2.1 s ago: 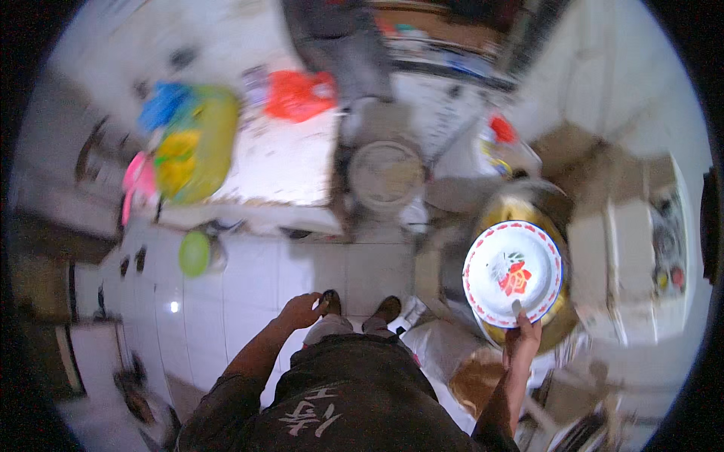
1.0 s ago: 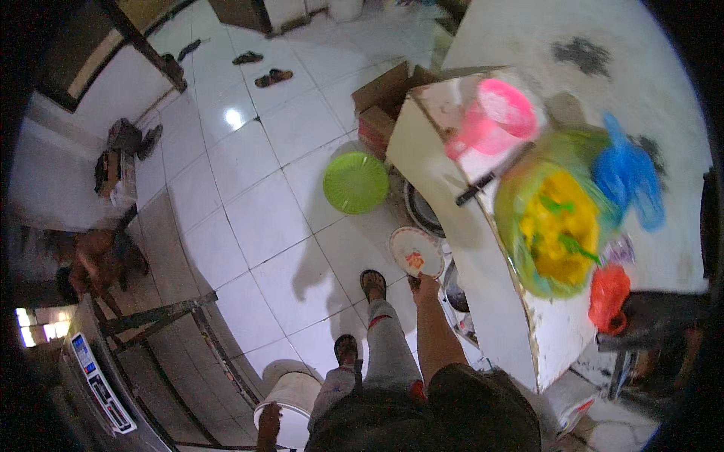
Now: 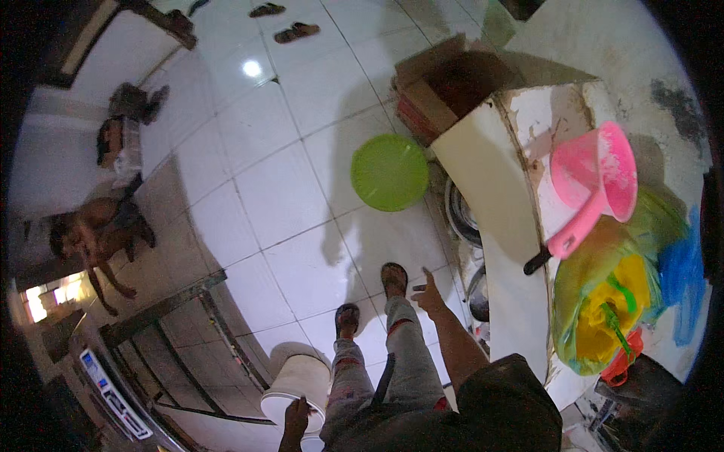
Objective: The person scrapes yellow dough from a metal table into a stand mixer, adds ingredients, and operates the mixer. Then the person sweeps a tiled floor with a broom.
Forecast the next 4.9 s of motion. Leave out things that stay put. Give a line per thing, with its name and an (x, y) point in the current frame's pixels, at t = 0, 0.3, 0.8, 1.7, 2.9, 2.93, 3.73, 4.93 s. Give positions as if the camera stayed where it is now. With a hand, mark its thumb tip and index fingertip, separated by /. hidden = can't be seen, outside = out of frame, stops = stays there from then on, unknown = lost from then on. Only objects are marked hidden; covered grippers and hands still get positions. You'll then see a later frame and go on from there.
left hand: (308, 402)/(307, 400) (288, 369)/(281, 359) outside outside unknown
right hand: (410, 281)/(414, 284) (392, 321)/(399, 313) (470, 449)/(455, 426) outside outside outside outside outside

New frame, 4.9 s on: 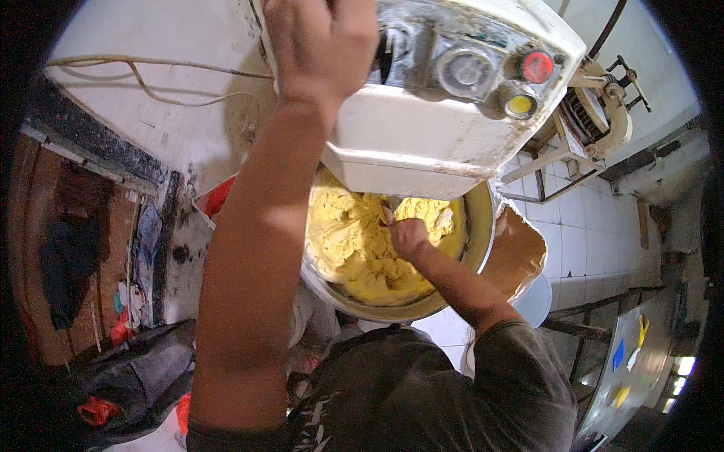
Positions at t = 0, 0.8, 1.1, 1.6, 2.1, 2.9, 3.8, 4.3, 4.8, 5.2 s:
right hand: (397, 235)/(386, 204) (388, 228)/(393, 231) (392, 238)/(389, 214) (376, 224)/(400, 205) (374, 235)/(396, 204) (422, 225)/(392, 216) (381, 224)/(403, 197) (407, 241)/(395, 214) (372, 239)/(376, 215) (380, 229)/(368, 228)

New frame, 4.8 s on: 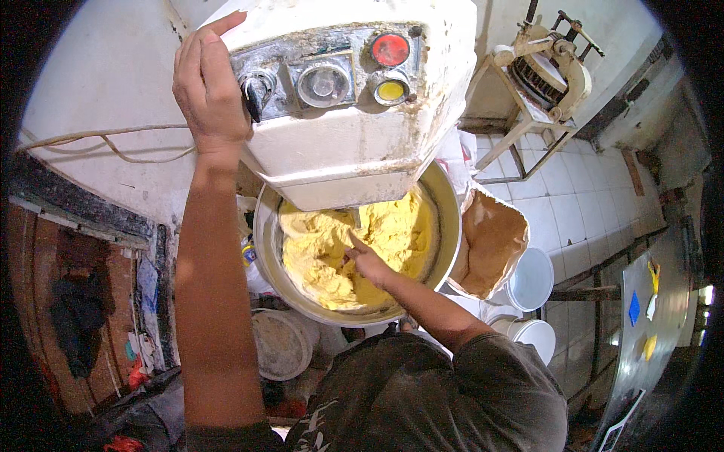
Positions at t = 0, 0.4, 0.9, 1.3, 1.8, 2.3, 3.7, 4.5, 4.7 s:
left hand: (209, 39)/(241, 19) (208, 39)/(237, 20) (208, 39)/(239, 21) (206, 39)/(237, 20) (228, 39)/(240, 15) (205, 34)/(233, 23) (194, 138)/(184, 116) (347, 332)/(327, 322) (369, 333)/(351, 324)
right hand: (348, 253)/(349, 230) (351, 241)/(342, 243) (447, 292)/(447, 274) (464, 293)/(474, 297) (489, 236)/(492, 222) (420, 252)/(427, 222) (596, 349)/(595, 351) (638, 305)/(643, 304) (632, 320)/(639, 320)

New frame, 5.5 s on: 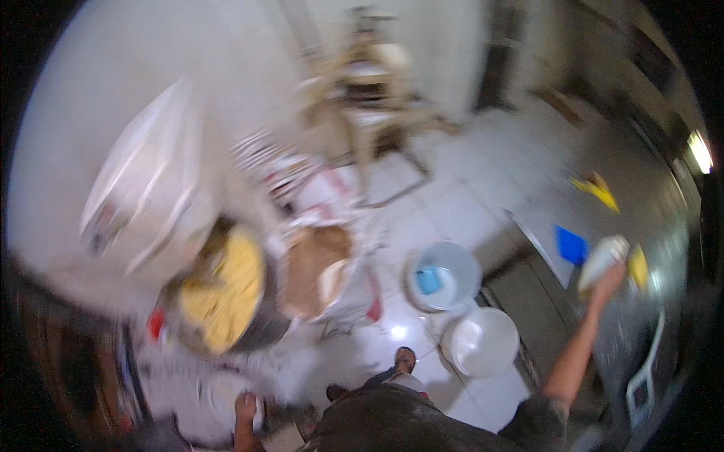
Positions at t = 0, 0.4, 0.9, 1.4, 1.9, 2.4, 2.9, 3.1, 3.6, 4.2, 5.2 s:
white plastic dough scraper: (603, 261) (310, 267) (245, 327) (225, 345) (202, 340) (186, 328) (180, 316) (179, 306) (203, 333) (173, 313) (179, 308)
left hand: (252, 394)/(253, 395) (242, 435)/(228, 432) outside outside outside outside outside outside outside (255, 451)/outside (174, 302)/(175, 297)
right hand: (614, 257)/(615, 258) (315, 270)/(317, 259) (259, 327)/(259, 328) (240, 348)/(230, 353) (217, 346)/(205, 346) (201, 334)/(192, 332) (196, 324)/(187, 319) (192, 315)/(190, 310) (211, 335)/(211, 331) (191, 325)/(189, 319) (233, 287)/(215, 281)

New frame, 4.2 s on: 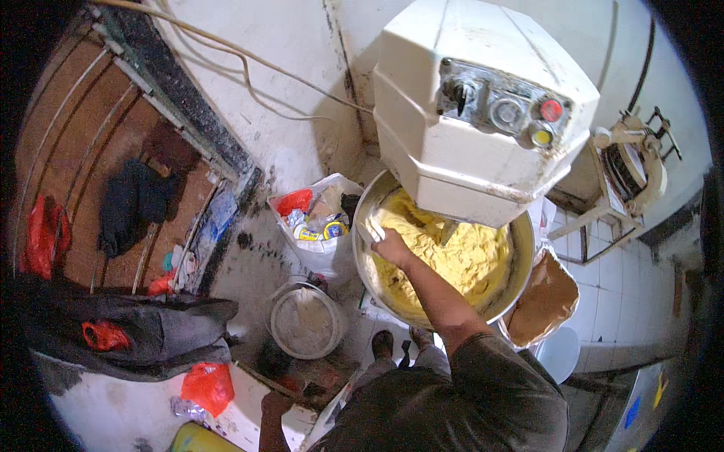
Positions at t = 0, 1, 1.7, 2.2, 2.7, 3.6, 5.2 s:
white plastic dough scraper: (371, 232) (421, 254) (422, 246) (391, 257) (306, 336) (339, 314) hidden
left hand: (302, 398)/(277, 390) (408, 235)/(402, 224) (414, 222)/(409, 212) (375, 233)/(372, 226) (284, 316)/(289, 312) (317, 292)/(325, 290) unknown
right hand: (372, 254)/(371, 244) (484, 271)/(472, 251) (465, 269)/(439, 254) (461, 287)/(455, 257) (421, 257)/(448, 242) (482, 261)/(484, 238) (434, 255)/(445, 240)

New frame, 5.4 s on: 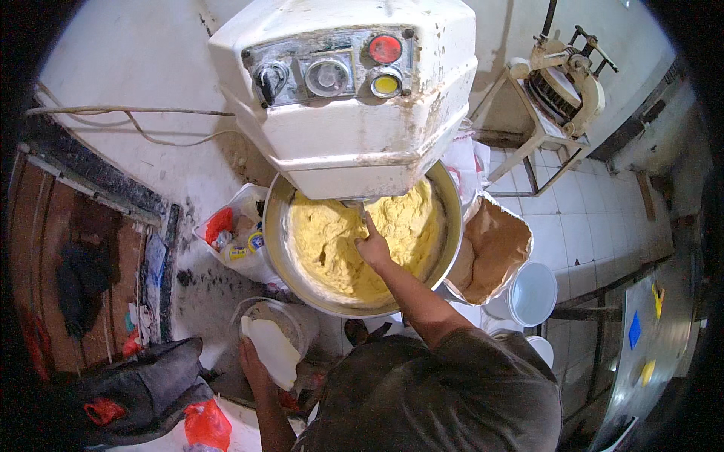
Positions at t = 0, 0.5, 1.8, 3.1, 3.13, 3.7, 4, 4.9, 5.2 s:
white plastic dough scraper: (271, 351) (273, 362) (315, 296) (548, 355) (558, 356) (628, 369) (631, 376) stops
left hand: (244, 339)/(253, 333) (246, 350)/(253, 343) (286, 298)/(287, 291) (521, 334)/(520, 322) (533, 334)/(532, 323) (628, 352)/(623, 351) (625, 358)/(620, 353) (338, 405)/(335, 403) (342, 421)/(344, 420)
right hand: (358, 242)/(369, 213) (386, 243)/(371, 216) (444, 256)/(438, 234) (565, 366)/(566, 362) (571, 370)/(572, 368) (604, 421)/(603, 427) (605, 421)/(604, 426) (515, 324)/(518, 321) (437, 274)/(435, 272)

